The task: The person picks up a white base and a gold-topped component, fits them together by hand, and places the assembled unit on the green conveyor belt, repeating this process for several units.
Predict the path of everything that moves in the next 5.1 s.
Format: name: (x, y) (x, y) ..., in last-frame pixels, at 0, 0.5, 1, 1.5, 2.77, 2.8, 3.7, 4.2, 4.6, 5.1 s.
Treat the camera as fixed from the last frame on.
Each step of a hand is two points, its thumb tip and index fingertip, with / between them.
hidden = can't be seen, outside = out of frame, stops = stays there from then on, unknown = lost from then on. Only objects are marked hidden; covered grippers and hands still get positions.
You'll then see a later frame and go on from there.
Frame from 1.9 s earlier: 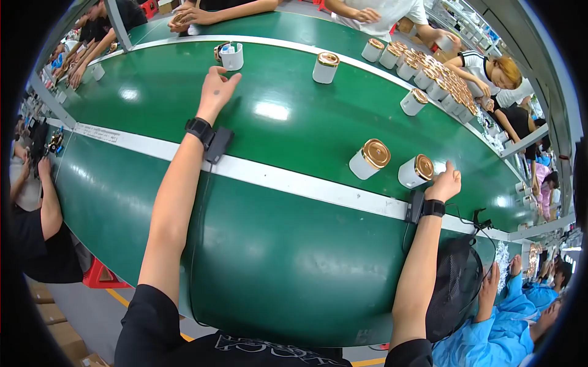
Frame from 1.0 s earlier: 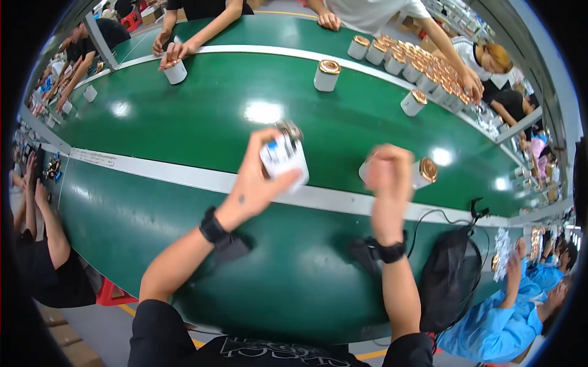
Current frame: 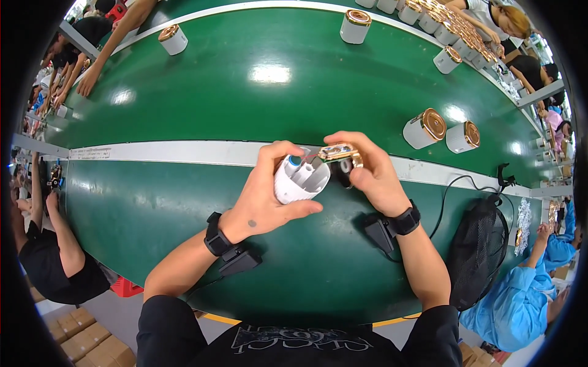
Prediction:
white ribbed base: (300, 179) (310, 182) (311, 184) (310, 183) (307, 171) (307, 171) (290, 168) (276, 156) (237, 129) (156, 106)
gold top component: (340, 158) (341, 154) (335, 160) (338, 162) (310, 139) (311, 139) (294, 140) (287, 125) (210, 110) (145, 92)
left hand: (320, 211)/(300, 154) (316, 200)/(310, 152) (309, 198)/(310, 155) (309, 197)/(311, 146) (313, 191)/(300, 130) (316, 197)/(298, 125) (316, 203)/(295, 141) (293, 176)/(285, 138) (268, 139)/(247, 110) (231, 113)/(214, 79)
right hand: (351, 165)/(327, 140) (351, 152)/(332, 144) (333, 175)/(334, 145) (326, 171)/(337, 143) (302, 200)/(321, 134) (303, 199)/(322, 135) (303, 211)/(309, 139) (295, 208)/(305, 137) (301, 188)/(298, 143) (301, 180)/(290, 167)

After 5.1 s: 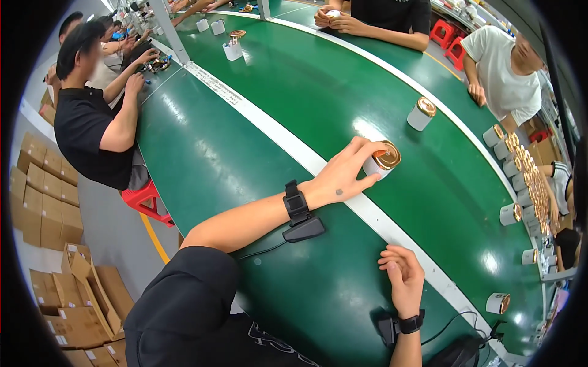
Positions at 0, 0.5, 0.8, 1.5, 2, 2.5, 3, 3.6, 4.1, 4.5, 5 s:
white ribbed base: (378, 164) (375, 179) (384, 179) stops
gold top component: (387, 154) (387, 168) (395, 172) stops
left hand: (378, 180)/(385, 146) (379, 179)/(384, 149) (382, 178)/(382, 167) (394, 261)/(390, 256) (391, 260)/(390, 253) (388, 257)/(388, 252) (385, 256)/(389, 248) (381, 257)/(387, 247) (383, 253)/(387, 242) stops
right hand: (389, 262)/(388, 248) (389, 260)/(388, 249) (392, 258)/(390, 248) (388, 255)/(389, 254) (388, 254)/(390, 253) (388, 255)/(389, 251) (388, 254)/(389, 249) (390, 245)/(394, 249) (391, 242)/(394, 247) stops

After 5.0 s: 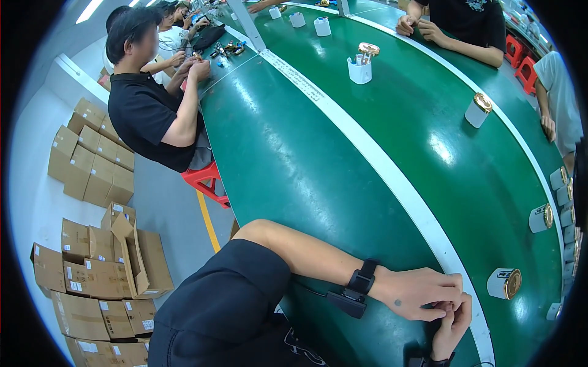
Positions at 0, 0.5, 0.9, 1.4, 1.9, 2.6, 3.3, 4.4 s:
left hand: (441, 315)/(445, 307) (441, 312)/(444, 307) (441, 313)/(443, 307) (440, 313)/(442, 307) (441, 312)/(443, 306) (446, 302)/(450, 296) (444, 306)/(453, 300) (455, 272)/(460, 266)

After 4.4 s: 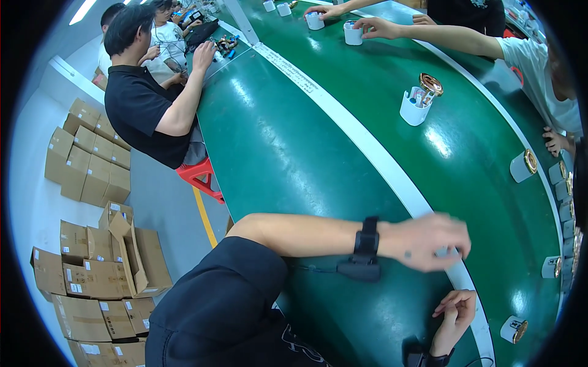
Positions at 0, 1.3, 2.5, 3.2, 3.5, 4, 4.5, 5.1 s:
white ribbed base: (414, 109) (468, 265) (422, 322) (422, 325) (426, 329) (427, 325) stops
gold top component: (430, 85) (498, 243) (449, 354) (458, 346) (459, 332) (454, 320) (457, 324) (454, 318)
left hand: (454, 260)/(459, 254) (449, 268)/(455, 256) (403, 335)/(441, 310) (404, 334)/(444, 314) (404, 341)/(441, 320) (406, 337)/(426, 326) (419, 336)/(439, 324) (412, 343)/(436, 321)
right hand: (453, 298)/(454, 301) (465, 304)/(460, 293) (435, 348)/(454, 312) (485, 337)/(456, 306) (490, 315)/(450, 297) (468, 306)/(451, 295) (463, 331)/(455, 299) (470, 326)/(455, 295)

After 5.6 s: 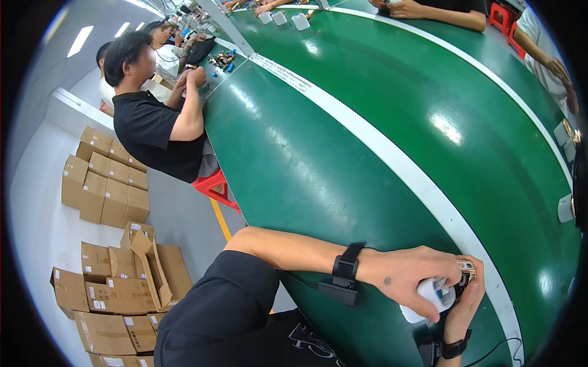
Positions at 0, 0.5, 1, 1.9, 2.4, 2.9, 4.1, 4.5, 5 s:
white ribbed base: (428, 299) (442, 286) (435, 275) (433, 269) (429, 268) (452, 284) (460, 290) (463, 264) (426, 114)
gold top component: (465, 272) (471, 271) (469, 274) (468, 279) (459, 277) (474, 260) (476, 264) (474, 240) (431, 99)
left hand: (428, 322)/(445, 289) (433, 312)/(455, 273) (428, 303)/(455, 254) (428, 295)/(458, 253) (429, 287)/(460, 249) (468, 254)/(465, 244) (431, 315)/(472, 249) (456, 271)/(476, 231) (422, 125)/(413, 90)
right hand: (480, 282)/(462, 260) (480, 289)/(476, 259) (447, 291)/(478, 252) (437, 295)/(476, 253) (424, 297)/(464, 253) (409, 296)/(473, 249) (455, 298)/(480, 255) (462, 281)/(487, 240) (463, 261)/(471, 242)

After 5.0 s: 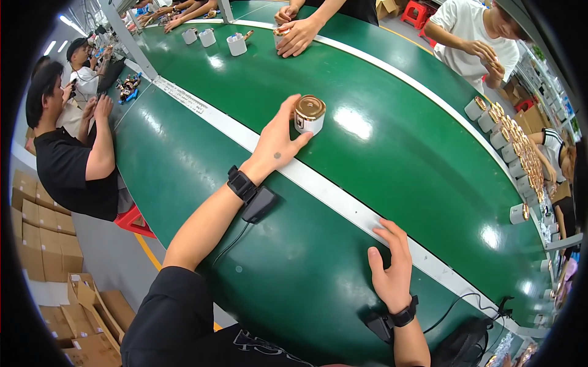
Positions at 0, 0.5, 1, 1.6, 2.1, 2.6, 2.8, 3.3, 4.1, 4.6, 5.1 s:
white ribbed base: (309, 122) (318, 130) (334, 139) stops
gold top component: (311, 107) (319, 114) (338, 124) stops
white ribbed base: (237, 45) (237, 45) (237, 45) (247, 49) (276, 78) (358, 272) (335, 267) (331, 255) (323, 258) (320, 266) (320, 269)
gold top component: (248, 35) (248, 35) (248, 35) (258, 37) (287, 57) (386, 242) (378, 249) (379, 256) (384, 265) (376, 267) (376, 274)
left hand: (309, 132)/(298, 99) (311, 137)/(311, 103) (258, 80)/(248, 63) (249, 57)/(243, 46) (270, 78)/(268, 73) (317, 264)/(324, 238) (303, 274)/(318, 243) (304, 267)/(336, 231) (314, 276)/(339, 231) (316, 291)/(343, 239) (307, 286)/(344, 235)

